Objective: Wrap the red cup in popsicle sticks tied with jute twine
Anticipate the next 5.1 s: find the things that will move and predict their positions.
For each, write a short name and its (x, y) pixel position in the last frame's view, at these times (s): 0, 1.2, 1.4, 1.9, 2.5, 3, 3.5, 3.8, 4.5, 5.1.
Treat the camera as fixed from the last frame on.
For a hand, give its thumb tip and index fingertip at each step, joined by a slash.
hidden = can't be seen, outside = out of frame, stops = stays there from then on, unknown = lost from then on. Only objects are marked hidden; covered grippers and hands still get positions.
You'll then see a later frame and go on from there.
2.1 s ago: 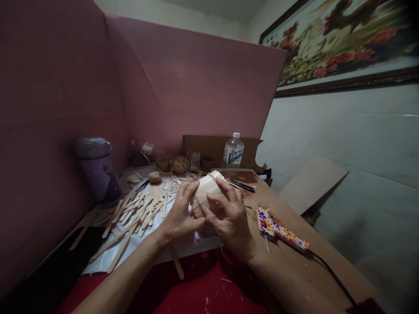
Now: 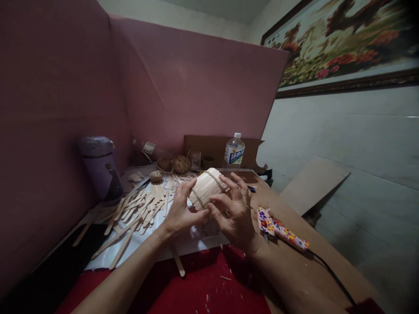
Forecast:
right hand: (212, 203)/(209, 200) (212, 206)/(208, 209) (210, 205)/(209, 210) (211, 209)/(211, 213) (213, 211)/(210, 215) (217, 209)/(213, 213) (218, 190)/(214, 192) (212, 211)/(210, 212) (214, 204)/(209, 204) (216, 208)/(209, 207)

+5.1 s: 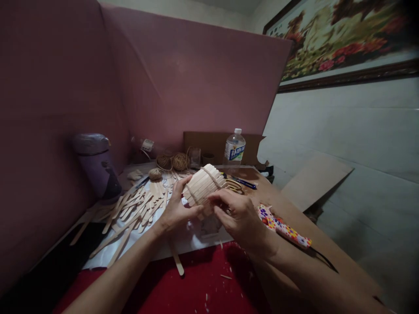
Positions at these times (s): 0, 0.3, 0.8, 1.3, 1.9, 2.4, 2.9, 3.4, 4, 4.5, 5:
right hand: (216, 206)/(208, 206) (208, 203)/(202, 206) (204, 202)/(204, 205) (208, 205)/(206, 210) (214, 200)/(206, 200) (211, 207)/(204, 208) (211, 206)/(208, 210) (215, 211)/(212, 212) (212, 209)/(208, 211) (209, 205)/(208, 208) (209, 203)/(208, 202)

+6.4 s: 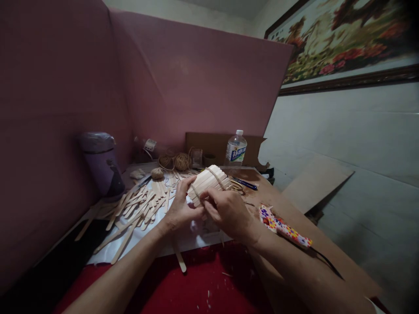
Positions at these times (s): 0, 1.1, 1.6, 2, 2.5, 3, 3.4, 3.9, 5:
left hand: (203, 207)/(197, 178) (206, 208)/(199, 178) (207, 207)/(199, 179) (207, 208)/(200, 179) (206, 208)/(197, 178) (192, 196)/(195, 176) (194, 197)/(196, 176) (193, 199)/(196, 177) (200, 192)/(198, 179)
right hand: (205, 201)/(202, 200) (222, 206)/(217, 204) (209, 201)/(208, 203) (210, 200)/(210, 207) (221, 184)/(225, 180) (211, 196)/(209, 192) (211, 197)/(210, 192) (210, 200)/(209, 198) (209, 201)/(208, 196)

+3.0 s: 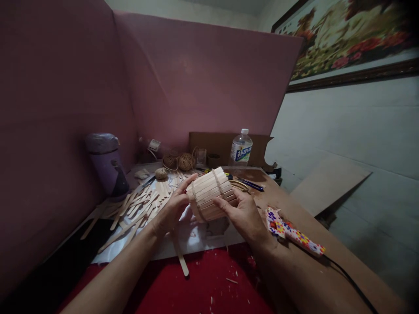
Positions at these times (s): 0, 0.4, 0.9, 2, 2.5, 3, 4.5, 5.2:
left hand: (195, 197)/(198, 176) (196, 198)/(199, 176) (196, 201)/(200, 178) (202, 193)/(201, 180) (196, 199)/(200, 176) (200, 197)/(201, 178) (196, 188)/(200, 177) (209, 217)/(202, 176)

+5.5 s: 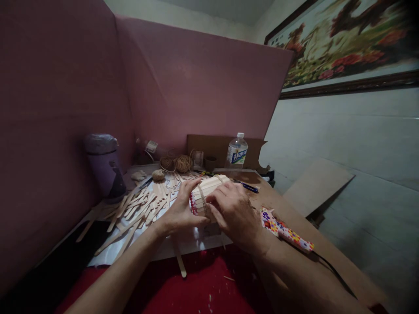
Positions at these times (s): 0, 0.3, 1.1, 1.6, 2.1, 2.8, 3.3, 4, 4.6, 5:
left hand: (205, 219)/(203, 180) (206, 219)/(203, 181) (206, 220)/(205, 182) (207, 219)/(204, 182) (206, 220)/(203, 182) (207, 218)/(204, 182) (205, 219)/(203, 183) (208, 220)/(204, 182) (207, 216)/(202, 182) (196, 198)/(200, 184)
right hand: (209, 203)/(209, 203) (208, 201)/(208, 202) (209, 202)/(209, 204) (210, 200)/(209, 199) (216, 193)/(216, 194) (208, 200)/(209, 199) (225, 184)/(226, 185) (208, 201)/(210, 200) (225, 201)/(222, 195) (221, 196)/(219, 195)

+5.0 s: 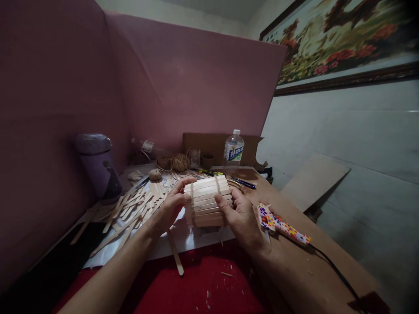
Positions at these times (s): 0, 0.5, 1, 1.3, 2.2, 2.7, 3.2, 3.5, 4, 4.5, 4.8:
left hand: (192, 196)/(196, 182) (194, 202)/(197, 182) (196, 203)/(196, 183) (198, 203)/(197, 183) (204, 195)/(198, 183) (199, 198)/(197, 184) (200, 198)/(197, 184) (204, 194)/(198, 184) (202, 197)/(198, 184) stops

